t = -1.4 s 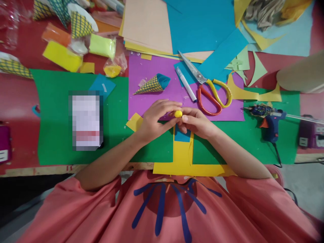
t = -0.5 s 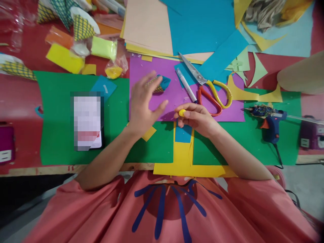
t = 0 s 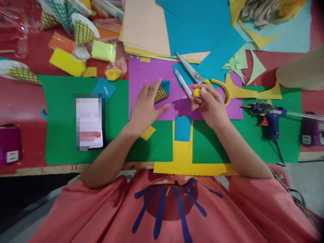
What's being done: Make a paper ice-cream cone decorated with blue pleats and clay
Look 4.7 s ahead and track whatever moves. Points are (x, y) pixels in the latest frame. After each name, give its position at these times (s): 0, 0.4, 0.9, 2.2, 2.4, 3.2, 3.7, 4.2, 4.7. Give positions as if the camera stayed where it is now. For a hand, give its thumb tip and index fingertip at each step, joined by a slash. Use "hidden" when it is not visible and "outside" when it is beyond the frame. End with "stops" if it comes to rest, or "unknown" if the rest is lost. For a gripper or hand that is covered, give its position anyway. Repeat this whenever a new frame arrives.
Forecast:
small yellow clay ball: (197, 92) (197, 91) (187, 99) (182, 103) (182, 103) (183, 105) (186, 107) (185, 108) (175, 99)
yellow checked paper cone with blue pleats: (161, 92) (173, 110) (178, 121) (180, 121) (180, 121) (180, 121) (181, 123) (181, 123) (175, 118)
left hand: (170, 103)/(161, 81) (178, 112)/(176, 101) (186, 125)/(186, 119) (188, 127)/(191, 120) (188, 127)/(191, 120) (188, 127)/(191, 122) (188, 130)/(193, 128) (188, 130)/(190, 128) (180, 125)/(187, 127)
right hand: (200, 87)/(192, 89) (198, 87)/(195, 88) (189, 95)/(185, 94) (184, 99)/(182, 100) (184, 99)/(182, 100) (188, 96)/(180, 95) (184, 102)/(181, 109) (183, 104)/(181, 110) (188, 110)/(172, 102)

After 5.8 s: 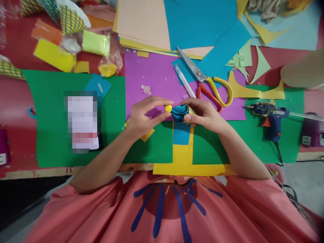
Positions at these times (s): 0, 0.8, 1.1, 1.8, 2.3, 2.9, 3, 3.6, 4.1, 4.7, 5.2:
small yellow clay ball: (168, 108) (169, 113) (166, 112) (165, 112) (166, 112) (167, 110) (167, 110) (172, 100) (167, 106) (166, 106) (166, 113)
left hand: (171, 115)/(173, 103) (172, 121)/(177, 109) (171, 116)/(172, 110) (170, 114)/(169, 111) (171, 115)/(172, 114) (170, 113)/(173, 109) (170, 113)/(173, 107) (168, 111)/(172, 96) (169, 107)/(170, 103) (170, 109)/(170, 100) (168, 114)/(167, 110)
right hand: (181, 119)/(179, 109) (182, 116)/(178, 114) (179, 122)/(176, 111) (176, 127)/(173, 108) (180, 118)/(174, 106) (177, 125)/(177, 106) (177, 125)/(177, 106) (177, 118)/(181, 100) (175, 123)/(176, 103) (174, 124)/(175, 103) (178, 130)/(175, 109)

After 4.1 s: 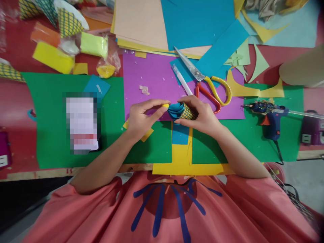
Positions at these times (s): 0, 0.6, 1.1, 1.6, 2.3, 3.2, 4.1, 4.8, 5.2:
small yellow clay ball: (166, 106) (164, 106) (164, 113) (165, 108) (164, 121) (165, 105) stops
yellow checked paper cone with blue pleats: (182, 111) (181, 112) (181, 116) (182, 113) (181, 120) (180, 111) stops
left hand: (167, 107)/(168, 103) (168, 109)/(168, 100) (166, 114)/(165, 110) (167, 112)/(167, 104) (171, 127)/(167, 122) (165, 106)/(164, 99) (169, 109)/(167, 100) (162, 106)/(165, 101) (166, 109)/(168, 100)
right hand: (173, 123)/(174, 103) (172, 124)/(173, 103) (176, 130)/(174, 108) (177, 127)/(176, 106) (177, 132)/(175, 119) (171, 123)/(175, 103) (172, 122)/(169, 100) (171, 124)/(170, 100) (169, 126)/(169, 99)

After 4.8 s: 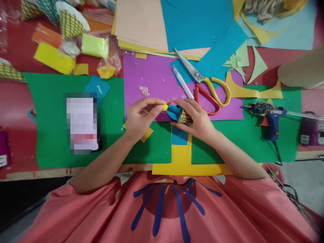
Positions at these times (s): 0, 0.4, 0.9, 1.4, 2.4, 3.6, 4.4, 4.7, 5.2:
small yellow clay ball: (165, 107) (166, 105) (175, 95) (176, 93) (167, 101) (184, 95) (184, 99) (185, 99) (182, 95)
yellow checked paper cone with blue pleats: (180, 114) (179, 114) (183, 109) (183, 108) (177, 114) (172, 112) (171, 111) (172, 112) (171, 109)
right hand: (171, 124)/(169, 101) (168, 127)/(169, 100) (172, 118)/(176, 100) (172, 116)/(177, 99) (167, 126)/(171, 104) (178, 112)/(178, 115) (182, 115)/(180, 118) (180, 116)/(180, 120) (177, 118)/(179, 119)

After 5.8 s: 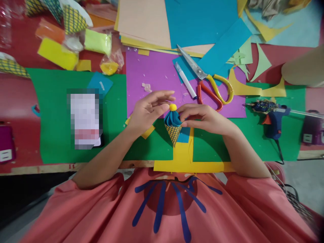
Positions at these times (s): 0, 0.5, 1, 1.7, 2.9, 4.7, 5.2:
small yellow clay ball: (173, 107) (171, 112) (173, 106) (180, 88) (179, 92) (172, 78) (172, 80)
yellow checked paper cone with blue pleats: (173, 126) (175, 131) (174, 125) (173, 106) (175, 111) (175, 97) (175, 98)
small clear plastic bag: (73, 43) (73, 43) (73, 43) (73, 43) (73, 43) (73, 43) (72, 36)
lump of white clay: (75, 45) (75, 45) (75, 45) (75, 45) (75, 45) (75, 45) (74, 38)
left hand: (169, 106)/(173, 95) (175, 114)/(176, 111) (172, 111)/(175, 97) (179, 119)/(172, 94) (188, 120)/(177, 108) (85, 33)/(73, 9) (89, 37)/(69, 35)
right hand: (181, 126)/(181, 126) (180, 127)/(181, 128) (180, 124)/(181, 124) (190, 105)/(187, 105) (186, 116)/(174, 81) (172, 110)/(179, 92) (172, 110)/(178, 85)

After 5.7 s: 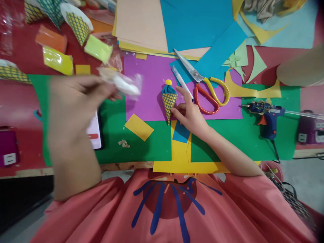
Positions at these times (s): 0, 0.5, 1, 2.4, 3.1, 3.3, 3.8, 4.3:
small clear plastic bag: (121, 78) (164, 107) (162, 113) (162, 114) (165, 113) (154, 103) (137, 86) (144, 91)
lump of white clay: (120, 78) (164, 107) (163, 114) (169, 113) (176, 113) (185, 102) (181, 101) (181, 107)
right hand: (172, 110)/(172, 87) (174, 110)/(176, 113) (176, 113)/(178, 115) (172, 118)/(169, 109) (174, 113)/(173, 110) (185, 102)/(182, 100) (185, 100)/(177, 98) (177, 109)/(177, 105)

